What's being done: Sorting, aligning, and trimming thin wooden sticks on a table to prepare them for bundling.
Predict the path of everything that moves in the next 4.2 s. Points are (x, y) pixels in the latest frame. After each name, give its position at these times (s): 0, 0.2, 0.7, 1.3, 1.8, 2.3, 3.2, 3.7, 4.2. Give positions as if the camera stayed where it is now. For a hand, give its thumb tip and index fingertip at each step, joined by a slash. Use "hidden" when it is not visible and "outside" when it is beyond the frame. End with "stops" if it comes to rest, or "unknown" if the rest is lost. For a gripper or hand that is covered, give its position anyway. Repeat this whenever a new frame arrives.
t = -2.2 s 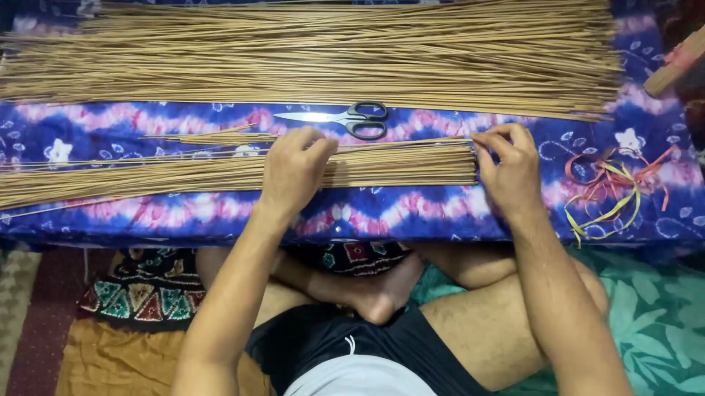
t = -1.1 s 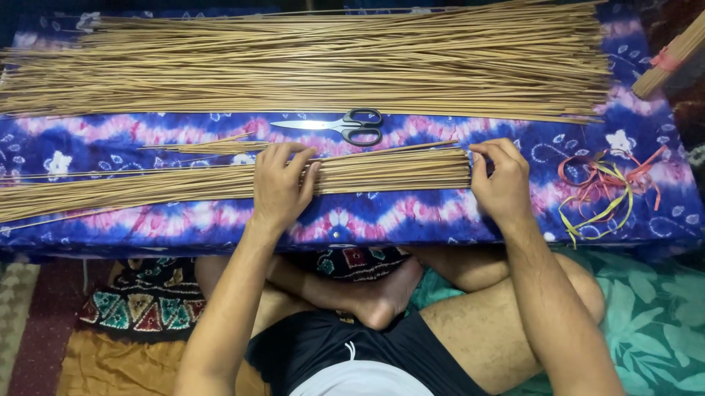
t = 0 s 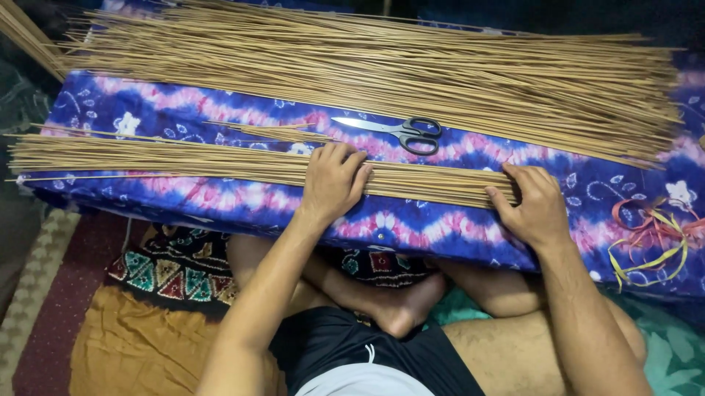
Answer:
long thin wooden stick: hidden hidden hidden hidden (399, 94) (429, 148) (348, 152) (259, 143) (216, 136)
left hand: (371, 166)/(365, 157) (370, 166)/(365, 157) (361, 132)/(358, 122) (361, 85)/(359, 77) (376, 104)/(377, 92) (420, 142)/(419, 141) (390, 155)/(388, 156) (432, 172)/(429, 174) (411, 164)/(411, 158)
right hand: (486, 191)/(503, 167) (489, 187)/(502, 167) (452, 125)/(454, 118) (423, 92)/(423, 87) (443, 98)/(443, 94) (450, 155)/(444, 150) (489, 174)/(489, 167) (461, 185)/(461, 179) (497, 180)/(493, 168)

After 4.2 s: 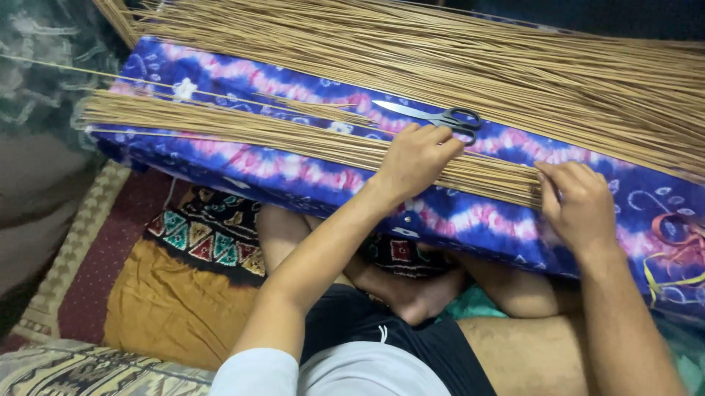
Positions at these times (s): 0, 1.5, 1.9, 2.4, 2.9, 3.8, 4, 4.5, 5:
long thin wooden stick: (270, 107) (342, 128) (344, 128) (345, 129) (355, 129) (348, 148) (356, 150) (363, 154) (444, 170)
left hand: (456, 153)/(457, 146) (424, 163)/(426, 155) (425, 162)/(424, 154) (429, 155)/(435, 152) (444, 156)/(447, 156) (450, 160)/(451, 161) (476, 172)/(474, 173) (442, 164)/(437, 162) (459, 174)/(449, 176)
right hand: (543, 179)/(540, 166) (556, 184)/(557, 179) (557, 185)/(557, 179) (578, 183)/(578, 171) (592, 180)/(606, 164) (623, 189)/(690, 162) (521, 182)/(527, 153) (522, 192)/(518, 188) (480, 194)/(480, 189)

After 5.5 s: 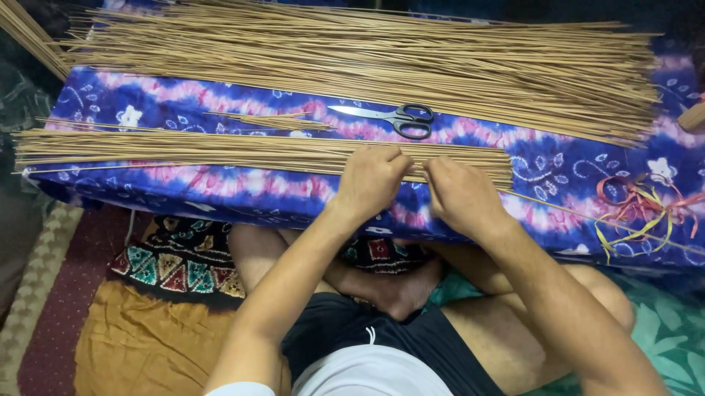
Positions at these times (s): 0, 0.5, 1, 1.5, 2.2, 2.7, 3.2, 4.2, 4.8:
black-handled scissors: (391, 117) (391, 117) (391, 117) (391, 117) (391, 117) (383, 118) (380, 119) (343, 131) (348, 128)
long thin wooden stick: (419, 167) (434, 174) (456, 184) (466, 202) (428, 200) (392, 192) (381, 186) stops
left hand: (410, 164)/(405, 167) (377, 159)/(372, 160) (388, 166)/(383, 165) (407, 172)/(407, 159) (350, 137)/(354, 120) (336, 146)/(344, 134) (339, 148)/(346, 136) (345, 150)/(353, 134) (346, 150)/(356, 140)
right hand: (430, 180)/(431, 176) (456, 181)/(451, 180) (454, 190)/(445, 182) (435, 189)/(423, 182) (422, 193)/(406, 194) (414, 128)/(416, 118) (407, 137)/(412, 122) (374, 133)/(385, 128) (373, 141)/(395, 119)

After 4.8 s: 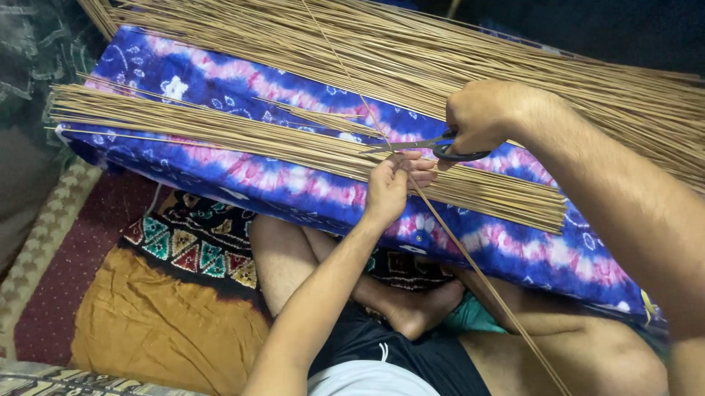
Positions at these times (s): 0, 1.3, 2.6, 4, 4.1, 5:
black-handled scissors: (424, 146) (465, 134) (475, 142) stops
long thin wooden stick: (432, 209) (486, 288) (594, 272) (417, 177) (418, 176) (368, 149)
left hand: (405, 164)/(419, 156) (404, 164)/(416, 156) (353, 111)/(291, 96) (413, 171)/(411, 171) (411, 169)/(410, 169) (447, 169)/(451, 174)
right hand: (446, 165)/(472, 145) (493, 158)/(494, 145) (490, 207)/(483, 220) (543, 209)/(544, 211) (552, 211)/(552, 211) (588, 210)/(586, 204)

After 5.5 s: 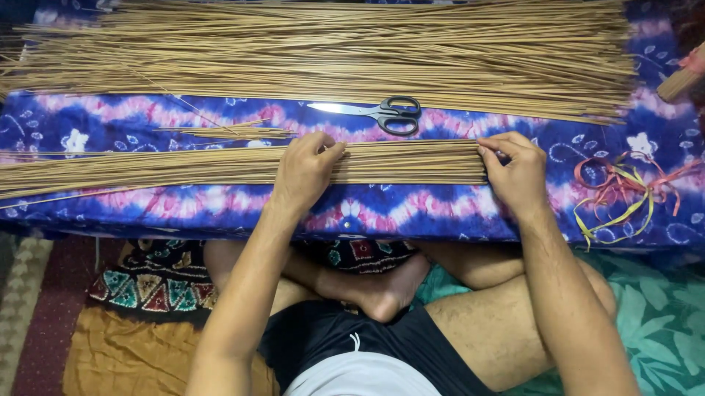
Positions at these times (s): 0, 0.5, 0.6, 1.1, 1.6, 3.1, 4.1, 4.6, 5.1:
left hand: (338, 149)/(342, 153) (329, 155)/(329, 140) (329, 157)/(328, 141) (322, 160)/(319, 148) (319, 160)/(318, 152) (314, 157)/(316, 154) (314, 151)/(316, 148) stops
right hand: (481, 149)/(477, 143) (497, 155)/(489, 142) (493, 157)/(487, 145) (487, 157)/(483, 148) (466, 151)/(463, 145) (354, 165)/(354, 159) (487, 158)/(484, 146) (476, 158)/(473, 148) (477, 155)/(478, 142)

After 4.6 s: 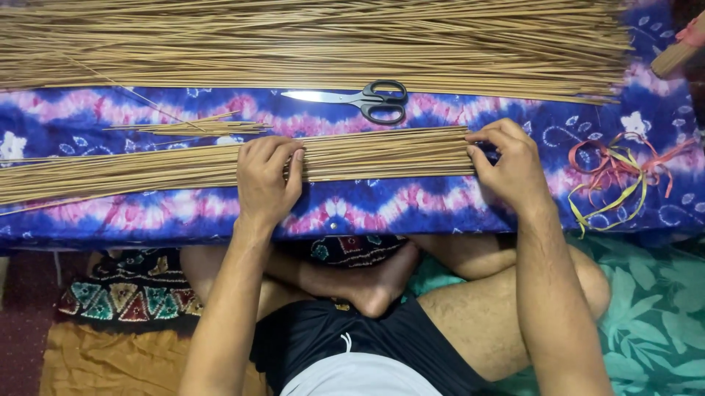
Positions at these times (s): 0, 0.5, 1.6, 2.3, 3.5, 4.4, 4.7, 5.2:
thin wooden stick offcut: (143, 99) (143, 99) (146, 114) hidden hidden hidden hidden hidden
long thin wooden stick: hidden hidden hidden hidden (363, 67) (354, 148) (314, 148) (221, 160)
left hand: (300, 150)/(302, 147) (303, 153)/(303, 149) (169, 151)/(174, 150) (181, 152)/(185, 152) (189, 154)/(191, 155) (311, 156)/(315, 152) (242, 156)/(247, 151) (361, 160)/(356, 162)
right hand: (470, 151)/(468, 141) (472, 149)/(472, 135) (194, 127)/(205, 124) (308, 93)/(312, 83) (380, 67)/(378, 65) (374, 155)/(371, 151) (446, 148)/(447, 142) (411, 164)/(409, 161)

